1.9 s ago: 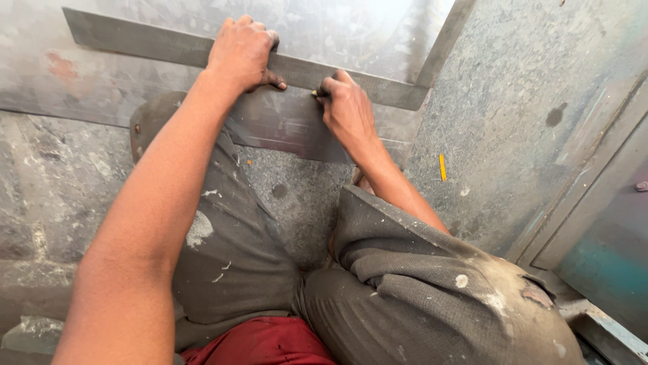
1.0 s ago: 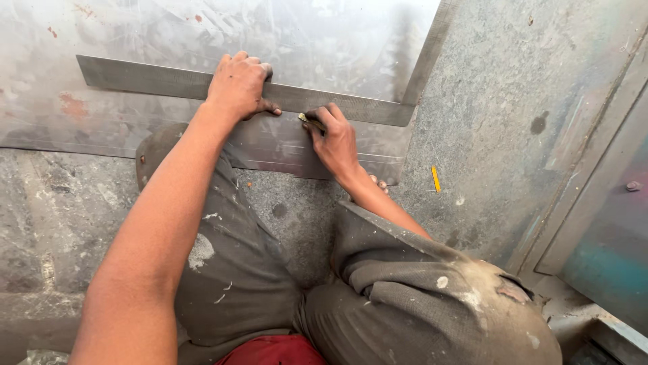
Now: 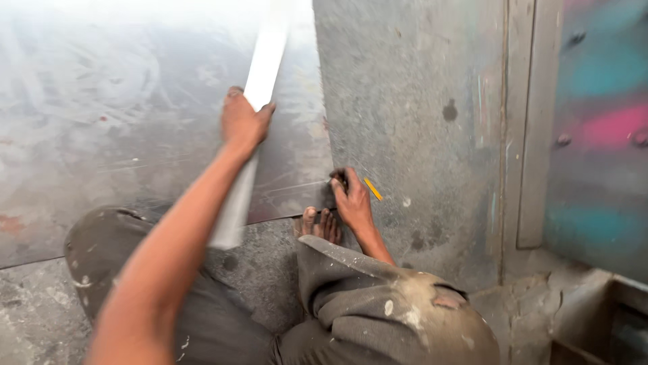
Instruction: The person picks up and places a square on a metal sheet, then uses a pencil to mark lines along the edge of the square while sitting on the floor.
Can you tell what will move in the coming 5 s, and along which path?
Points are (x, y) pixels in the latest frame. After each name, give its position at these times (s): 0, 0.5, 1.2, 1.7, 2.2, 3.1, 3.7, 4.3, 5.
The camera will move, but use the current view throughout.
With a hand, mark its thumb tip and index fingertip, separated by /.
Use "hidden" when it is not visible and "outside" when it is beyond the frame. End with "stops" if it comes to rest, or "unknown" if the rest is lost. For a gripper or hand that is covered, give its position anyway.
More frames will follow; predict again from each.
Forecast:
steel L-shaped square: (262, 76) (291, 55) (293, 36) (293, 34) (298, 37) (284, 13) (296, 38) (226, 62) (223, 67)
small yellowish marking pencil: (337, 176) hidden hidden hidden hidden outside (308, 78) (325, 202) (277, 241)
left hand: (270, 106)/(239, 93) (306, 68)/(271, 64) (307, 43)/outside (303, 42)/outside (307, 38)/(285, 13) (295, 40)/(277, 1) (298, 34)/outside (239, 80)/(204, 38) (226, 188)/(192, 167)
right hand: (329, 179)/(328, 174) (298, 185)/(321, 163) (299, 187)/(323, 170) (300, 182)/(324, 165) (300, 180)/(325, 162) outside (331, 202)/(320, 178) (328, 212)/(326, 191) (291, 249)/(271, 225)

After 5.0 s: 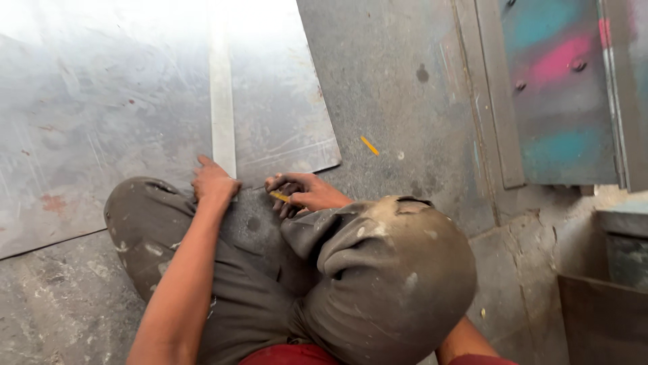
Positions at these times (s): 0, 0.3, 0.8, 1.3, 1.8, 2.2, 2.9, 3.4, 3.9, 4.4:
steel L-shaped square: (221, 71) (226, 57) (265, 51) (194, 57) (181, 79) (195, 85) (213, 58) (219, 55) (228, 88) (223, 64)
small yellowish marking pencil: (281, 197) (294, 206) (292, 202) (294, 206) (292, 211) (294, 206) hidden hidden hidden hidden
left hand: (231, 174)/(200, 159) (249, 153)/(224, 151) (273, 163)/(251, 157) (246, 165)/(222, 167) (237, 164)/(216, 169) (246, 159)/(224, 168) (224, 82)/(205, 70) (232, 62)/(208, 28) unknown
right hand: (294, 200)/(274, 185) (302, 207)/(288, 200) (298, 203)/(287, 199) (303, 208)/(288, 203) (298, 211)/(283, 211) (299, 206)/(285, 204) (248, 182)/(267, 156) (243, 189)/(265, 169) (241, 187)/(261, 167) (246, 183)/(262, 166)

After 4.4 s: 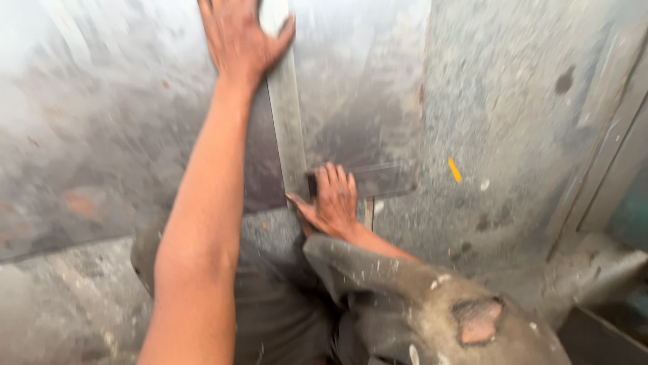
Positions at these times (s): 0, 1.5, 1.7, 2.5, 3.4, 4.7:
steel L-shaped square: (278, 25) (276, 56) (282, 59) (272, 79) (260, 128) outside
small yellowish marking pencil: hidden hidden hidden (410, 189) (441, 178) (458, 120)
left hand: (291, 12)/outside (274, 2)/outside (286, 7)/outside (307, 202)/(262, 180) (215, 228)/(164, 214) outside

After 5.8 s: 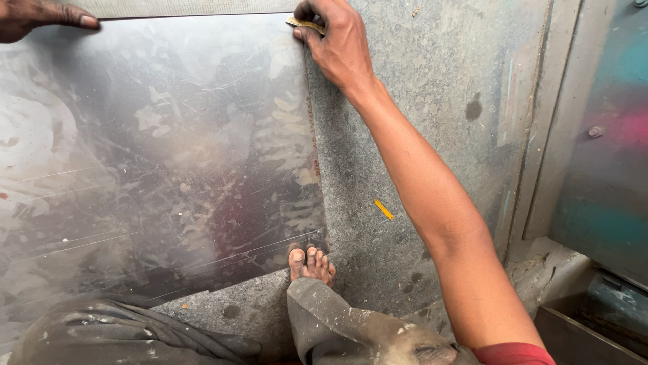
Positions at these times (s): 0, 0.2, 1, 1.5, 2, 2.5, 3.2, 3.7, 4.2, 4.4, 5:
steel L-shaped square: (172, 7) (169, 8) (155, 19) (153, 22) (117, 18) (104, 16) outside outside (101, 5) (103, 6) (107, 0)
small yellowish marking pencil: (306, 24) (305, 21) (313, 40) (304, 43) (273, 108) (263, 101) (172, 34) (160, 31) (157, 34) (156, 35) (154, 38)
left hand: (95, 29)/(90, 23) (94, 27)/(90, 26) (118, 57)/outside (125, 54)/(64, 5) (38, 62)/outside (37, 54)/outside (53, 35)/outside (62, 37)/(6, 30) (54, 35)/outside (53, 45)/outside (62, 39)/outside
right hand: (295, 29)/(302, 15) (294, 26)/(299, 14) (306, 45)/(308, 35) (311, 42)/(311, 42) (269, 111)/(269, 104) (267, 104)/(263, 91) (168, 39)/(163, 27) (174, 28)/(171, 28) (175, 50)/(169, 50) (196, 126)/(196, 118) (156, 41)/(152, 35)

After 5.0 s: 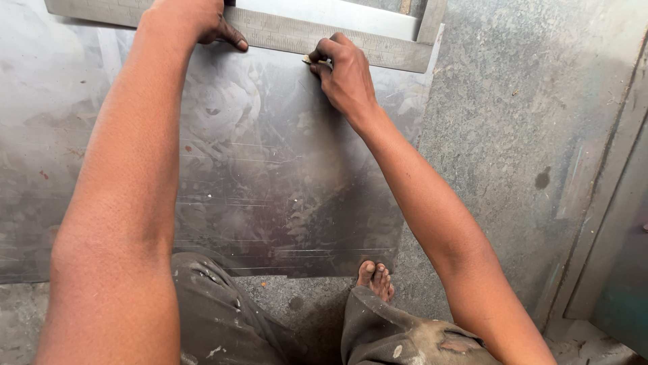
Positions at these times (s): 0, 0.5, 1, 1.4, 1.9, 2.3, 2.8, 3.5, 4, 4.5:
steel L-shaped square: (283, 34) (279, 48) (366, 109) (379, 114) (389, 101) (383, 109) (386, 110) (385, 107) (383, 100) (387, 104)
small yellowish marking pencil: (315, 61) (314, 184) (406, 232) (386, 239) hidden hidden hidden (438, 159) (418, 55) hidden
left hand: (246, 53)/(210, 38) (247, 61)/(213, 29) (380, 141)/(349, 117) (379, 154)/(360, 145) (390, 119)/(380, 73) (391, 116)/(383, 78) (394, 111)/(380, 88) (394, 112)/(386, 69) (390, 110)/(383, 66) (389, 106)/(389, 69)
right hand: (315, 63)/(315, 58) (317, 184)/(325, 178) (395, 227)/(402, 226) (367, 240)/(380, 236) (348, 246)/(377, 226) (349, 245)/(376, 228) (354, 242)/(381, 225) (439, 165)/(443, 148) (425, 54)/(424, 57) (402, 100)/(407, 91)

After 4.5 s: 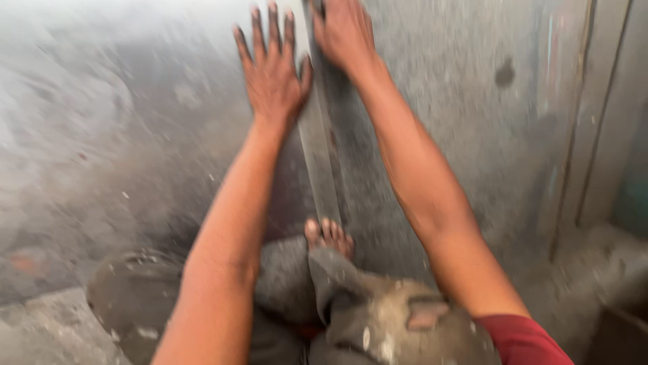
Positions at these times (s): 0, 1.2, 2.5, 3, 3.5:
steel L-shaped square: (303, 56) (303, 37) (214, 101) (256, 123) (309, 99)
small yellowish marking pencil: hidden hidden (412, 165) (356, 210) (410, 209)
large metal sheet: (122, 117) (122, 117) (98, 191) (116, 220) (116, 220)
left hand: (307, 56)/(288, 11) (309, 53)/(289, 7) (268, 231)/(249, 219) (301, 250)/(283, 240) (373, 226)/(352, 207)
right hand: (326, 42)/(329, 28) (324, 35)/(320, 18) (395, 172)/(412, 158) (345, 218)/(352, 199) (395, 210)/(403, 196)

